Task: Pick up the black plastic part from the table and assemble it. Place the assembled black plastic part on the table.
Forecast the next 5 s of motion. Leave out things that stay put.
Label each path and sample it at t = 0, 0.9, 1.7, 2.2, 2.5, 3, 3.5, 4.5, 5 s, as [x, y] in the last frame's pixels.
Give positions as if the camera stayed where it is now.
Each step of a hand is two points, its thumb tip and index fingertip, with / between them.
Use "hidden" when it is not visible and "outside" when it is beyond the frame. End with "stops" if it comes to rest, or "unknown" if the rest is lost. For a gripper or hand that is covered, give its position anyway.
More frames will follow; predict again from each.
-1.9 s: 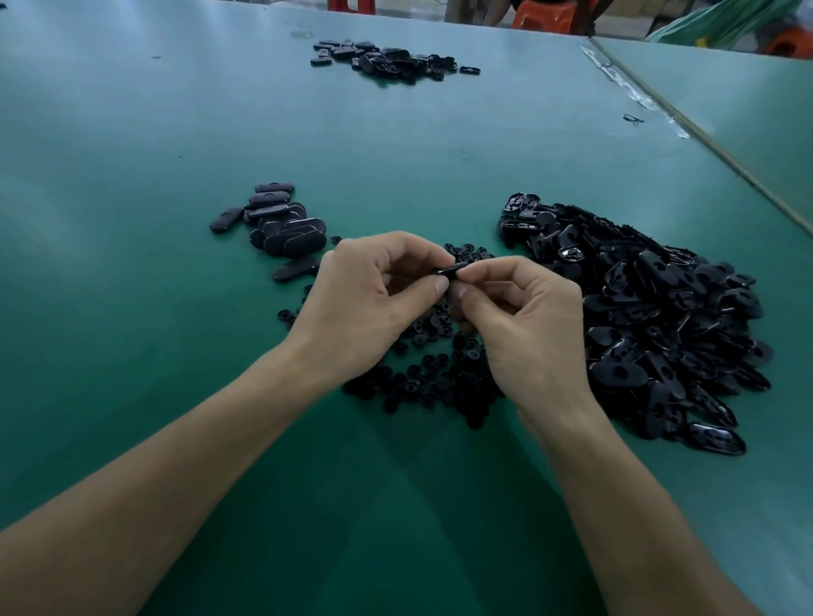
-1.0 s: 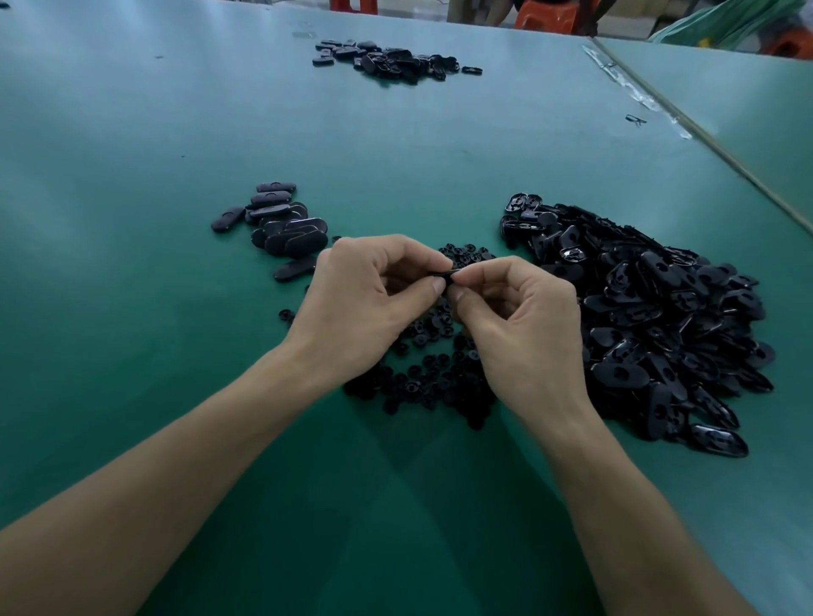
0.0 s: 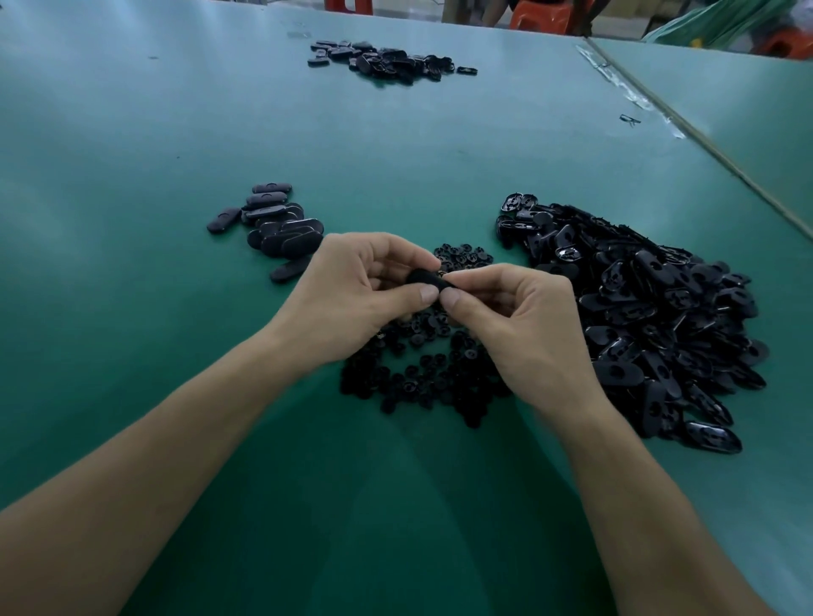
black oval plastic part: [429, 281] [379, 246] [296, 242] [294, 253] stops
black oval plastic part: hidden hidden [500, 287] [450, 284] [451, 282] [418, 260] [411, 265] [437, 280] [448, 284]
left hand: [434, 294]/[438, 268] [376, 245]/[381, 226] [308, 229]/[301, 211] [437, 276]/[439, 276] [442, 283]/[441, 276] [420, 243]/[416, 254] [416, 251]/[406, 243] [430, 282]/[436, 266] [440, 294]/[450, 277]
right hand: [440, 294]/[442, 280] [531, 292]/[515, 275] [484, 295]/[495, 279] [453, 288]/[460, 256] [455, 280]/[464, 272] [443, 312]/[446, 302] [444, 308]/[444, 314] [449, 283]/[443, 269] [454, 290]/[464, 288]

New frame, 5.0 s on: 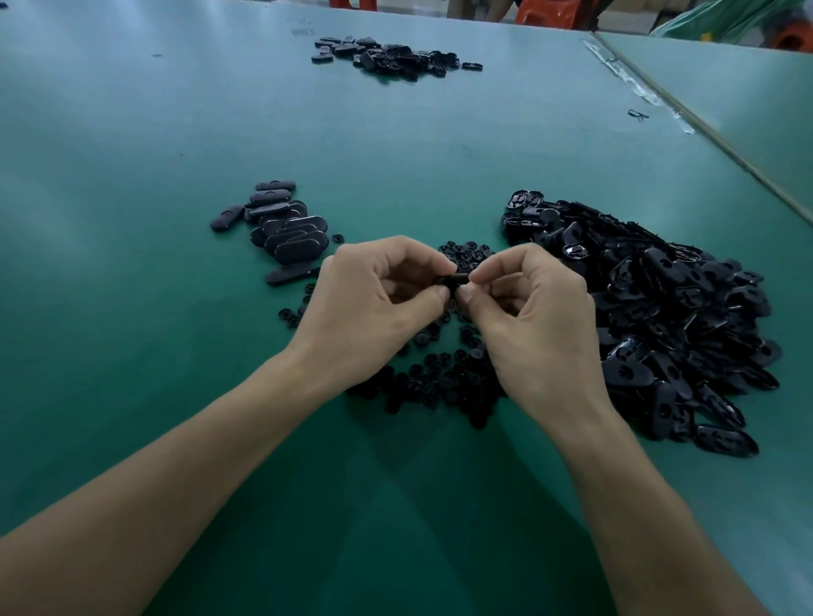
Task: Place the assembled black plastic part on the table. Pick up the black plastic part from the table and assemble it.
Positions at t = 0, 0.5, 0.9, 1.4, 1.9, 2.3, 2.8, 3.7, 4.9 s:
black oval plastic part: [452, 281] [442, 285] [433, 276] [438, 280] [439, 287] [436, 289] [323, 233] [294, 227] [294, 227]
black oval plastic part: hidden hidden hidden hidden hidden hidden hidden [448, 274] [411, 236]
left hand: [444, 292]/[454, 274] [447, 298]/[451, 278] [446, 286]/[442, 266] [445, 291]/[450, 268] [443, 299]/[451, 278] [438, 295]/[442, 278] [325, 218]/[324, 214] [419, 256]/[421, 248] [404, 249]/[418, 219]
right hand: [458, 287]/[469, 286] [453, 293]/[457, 296] [446, 292]/[454, 285] [449, 293]/[453, 277] [452, 297]/[454, 291] [453, 291]/[452, 280] [520, 293]/[539, 275] [477, 271]/[458, 269] [407, 335]/[417, 321]

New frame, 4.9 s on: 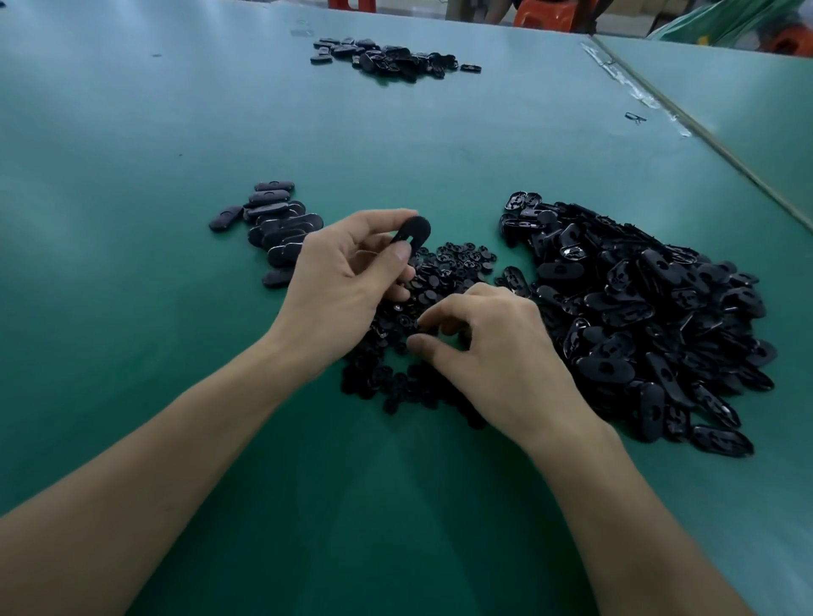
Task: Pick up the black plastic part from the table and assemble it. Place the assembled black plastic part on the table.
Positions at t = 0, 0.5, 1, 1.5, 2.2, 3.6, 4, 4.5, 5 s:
black oval plastic part: [410, 238] [419, 256] [427, 268] [436, 278] [439, 285] [434, 285] [436, 289] [418, 266] [311, 232]
left hand: [403, 250]/[417, 221] [407, 255]/[415, 239] [415, 272]/[418, 249] [429, 289]/[436, 266] [434, 293]/[446, 274] [441, 296]/[440, 272] [439, 299]/[443, 281] [410, 269]/[411, 255] [314, 223]/[312, 216]
right hand: [406, 335]/[416, 322] [444, 295]/[436, 308] [449, 285]/[438, 275] [445, 289]/[445, 282] [447, 293]/[445, 287] [443, 299]/[449, 280] [447, 300]/[449, 292] [512, 265]/[496, 246] [515, 290]/[515, 280]

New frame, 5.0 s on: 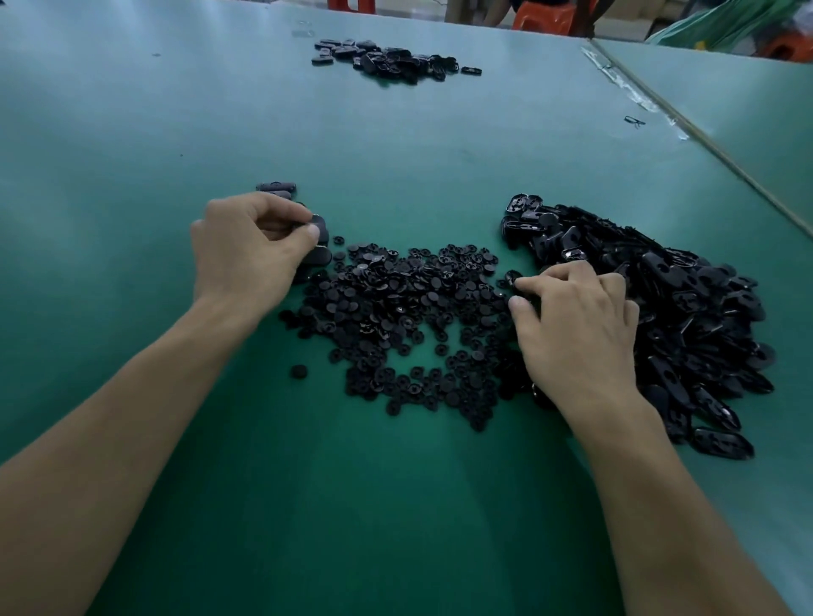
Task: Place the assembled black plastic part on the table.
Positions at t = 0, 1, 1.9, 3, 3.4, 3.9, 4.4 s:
black oval plastic part: [313, 232] [326, 252] stops
black oval plastic part: hidden [445, 286] [416, 258] [432, 261] [427, 265] [436, 278] [436, 280]
left hand: [315, 224]/[313, 216] [450, 294]/[450, 275] [426, 268]/[430, 240] [415, 262]/[424, 247] [416, 270]/[422, 249] [424, 285]/[430, 266] [439, 291]/[445, 266]
right hand: [517, 292]/[516, 281] [468, 272]/[456, 266] [449, 299]/[443, 291] [460, 288]/[453, 278] [457, 285]/[454, 282] [464, 276]/[452, 266] [449, 283]/[448, 279]

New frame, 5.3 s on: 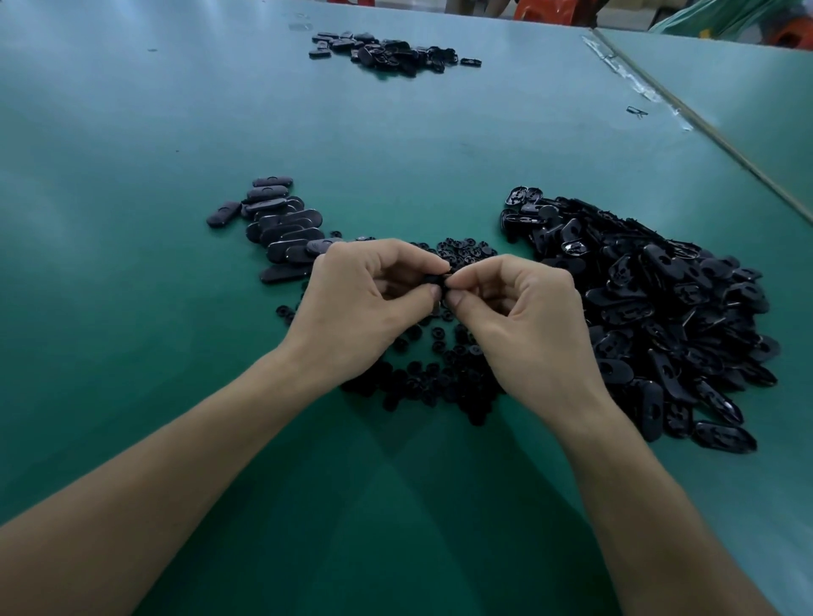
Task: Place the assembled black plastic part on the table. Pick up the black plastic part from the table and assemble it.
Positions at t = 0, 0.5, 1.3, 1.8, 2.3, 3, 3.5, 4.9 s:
black oval plastic part: [436, 281] [443, 288] [438, 282] [437, 278] [441, 285] [379, 234] [306, 234] [300, 240]
left hand: [436, 291]/[447, 267] [436, 298]/[457, 275] [445, 294]/[449, 271] [439, 295]/[442, 271] [443, 300]/[446, 277] [371, 227]/[372, 215] [310, 221]/[300, 222] [440, 270]/[439, 250]
right hand: [447, 290]/[443, 287] [451, 292]/[456, 288] [447, 283]/[462, 291] [449, 290]/[446, 271] [455, 293]/[455, 289] [553, 282]/[552, 258] [544, 290]/[540, 283] [454, 277]/[461, 276]

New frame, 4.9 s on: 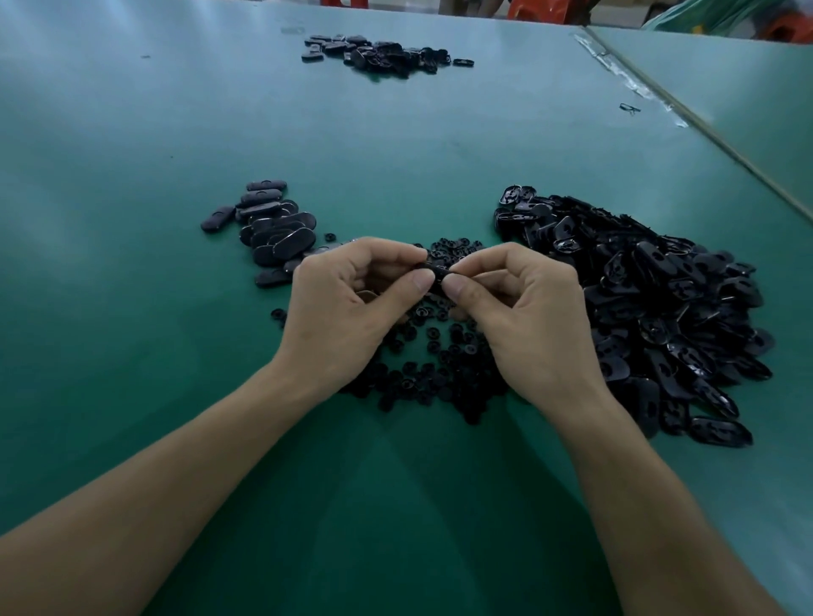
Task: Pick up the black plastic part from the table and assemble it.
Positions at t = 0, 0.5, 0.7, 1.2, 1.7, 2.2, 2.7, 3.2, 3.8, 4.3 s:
black oval plastic part: [436, 273] [406, 253] [409, 253] [420, 262] [422, 277] [422, 282] [426, 283] [431, 284] [430, 284] [415, 265]
left hand: [430, 272]/[429, 252] [394, 244]/[402, 223] [397, 251]/[400, 237] [407, 265]/[411, 247] [417, 280]/[426, 259] [423, 289]/[431, 269] [422, 290]/[426, 272] [430, 288]/[438, 260] [432, 287]/[439, 261] [411, 263]/[414, 248]
right hand: [445, 278]/[451, 277] [418, 309]/[418, 287] [420, 305]/[421, 300] [448, 266]/[442, 260] [430, 283]/[426, 275] [434, 288]/[437, 284] [440, 287]/[431, 264] [442, 292]/[440, 284] [440, 289]/[441, 285] [510, 265]/[500, 245]

